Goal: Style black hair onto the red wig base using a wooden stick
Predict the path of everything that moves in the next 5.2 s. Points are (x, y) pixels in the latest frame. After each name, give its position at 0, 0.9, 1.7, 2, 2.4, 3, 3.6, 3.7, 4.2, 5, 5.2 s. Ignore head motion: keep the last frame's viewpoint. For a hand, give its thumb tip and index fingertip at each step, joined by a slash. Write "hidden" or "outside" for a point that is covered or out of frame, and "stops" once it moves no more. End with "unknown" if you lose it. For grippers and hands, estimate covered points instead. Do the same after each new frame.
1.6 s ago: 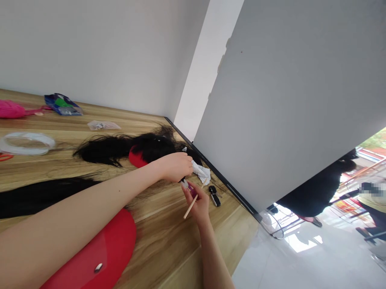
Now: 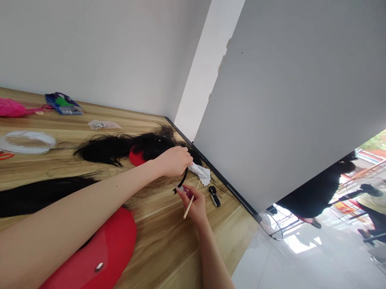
thin lock of black hair: (184, 177) (185, 173) (184, 173) stops
left hand: (191, 164)/(186, 167) (192, 157)/(185, 163) (192, 155)/(186, 161) (192, 155)/(186, 162) (192, 155)/(186, 161) (192, 155)/(186, 161) (187, 152)/(181, 157) stops

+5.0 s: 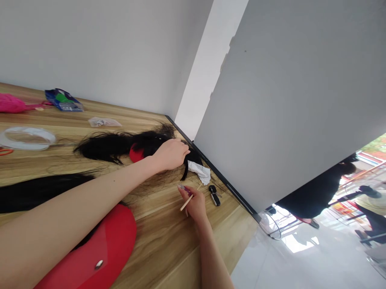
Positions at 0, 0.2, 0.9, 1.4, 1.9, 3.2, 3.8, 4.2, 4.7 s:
wooden stick: (192, 197) (192, 197) (192, 197) (192, 198) (192, 196) (197, 196) (201, 196) (197, 196) (197, 197)
thin lock of black hair: (186, 169) (186, 169) (187, 167) (184, 166) (186, 169) (186, 177) (181, 179) (180, 175) (181, 174)
left hand: (189, 151)/(183, 157) (189, 152)/(183, 157) (190, 153)/(184, 158) (187, 152)/(181, 156) (191, 155)/(184, 160) (191, 166)/(184, 170) (188, 163)/(181, 168) (188, 159)/(182, 163) (189, 156)/(182, 160)
right hand: (180, 189)/(180, 188) (181, 188)/(182, 187) (181, 188)/(180, 190) (183, 187)/(185, 186) (184, 186)/(185, 185) (201, 179)/(194, 180) (190, 184)/(180, 186) (186, 186)/(176, 188) (185, 187)/(177, 188)

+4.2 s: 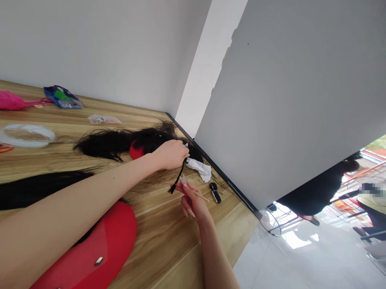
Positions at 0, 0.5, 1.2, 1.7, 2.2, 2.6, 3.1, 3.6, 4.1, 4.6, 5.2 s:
wooden stick: (198, 193) (197, 194) (200, 190) (194, 191) (188, 193) (188, 192) (187, 192) (195, 193) stops
right hand: (186, 183)/(176, 186) (185, 184)/(177, 185) (198, 178)/(191, 179) (186, 183)/(187, 181) (178, 188)/(180, 184) (176, 188)/(178, 184) (179, 186)/(179, 185) (186, 187)/(187, 184) stops

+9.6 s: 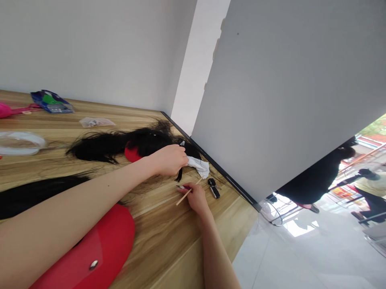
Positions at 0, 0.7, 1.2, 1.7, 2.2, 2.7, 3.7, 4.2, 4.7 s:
wooden stick: (189, 191) (188, 192) (188, 192) (190, 193) (188, 192) (188, 191) (206, 186) (201, 189) (194, 195)
thin lock of black hair: (180, 173) (179, 174) (180, 175) (179, 173) (180, 174) (180, 170) (179, 162) (191, 125) (47, 71)
left hand: (185, 165)/(181, 167) (183, 164)/(180, 166) (184, 165)/(181, 166) (183, 162)/(180, 165) (184, 162)/(180, 164) (185, 160)/(181, 163) (180, 149)/(175, 154) (191, 110)/(184, 109) outside/(3, 65)
right hand: (180, 189)/(181, 187) (178, 191)/(180, 185) (176, 190)/(178, 186) (178, 193)/(180, 189) (176, 191)/(178, 187) (177, 189)/(178, 188) (203, 174)/(196, 180) (198, 178)/(191, 182) (189, 185)/(186, 189)

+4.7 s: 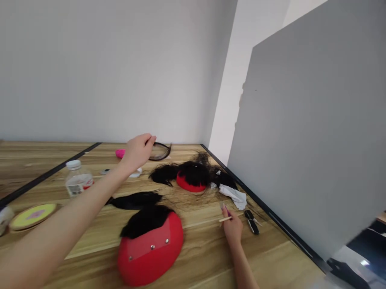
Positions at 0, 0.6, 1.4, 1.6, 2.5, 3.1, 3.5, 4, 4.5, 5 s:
wooden stick: (228, 218) (222, 218) (110, 204) (110, 205) (149, 193) (114, 212) (108, 211) (118, 211) (160, 194) (161, 193)
thin lock of black hair: (165, 148) (70, 222) (76, 215) (80, 208) (46, 223) (81, 216) (80, 226) (72, 202) (33, 216) (11, 241)
left hand: (157, 139)/(156, 148) (79, 184)/(85, 194) (69, 189)/(66, 195) (78, 188)/(77, 192) (19, 196)/(10, 208) (75, 193)/(69, 196) (78, 191)/(78, 194) (39, 191)/(38, 200) outside outside
right hand: (223, 207)/(222, 213) (213, 206)/(214, 215) (88, 193)/(90, 204) (88, 196)/(94, 205) (129, 184)/(132, 192) (84, 205)/(96, 211) (74, 207)/(87, 213) (95, 205)/(100, 213) (151, 191)/(151, 198) (148, 187)/(151, 183)

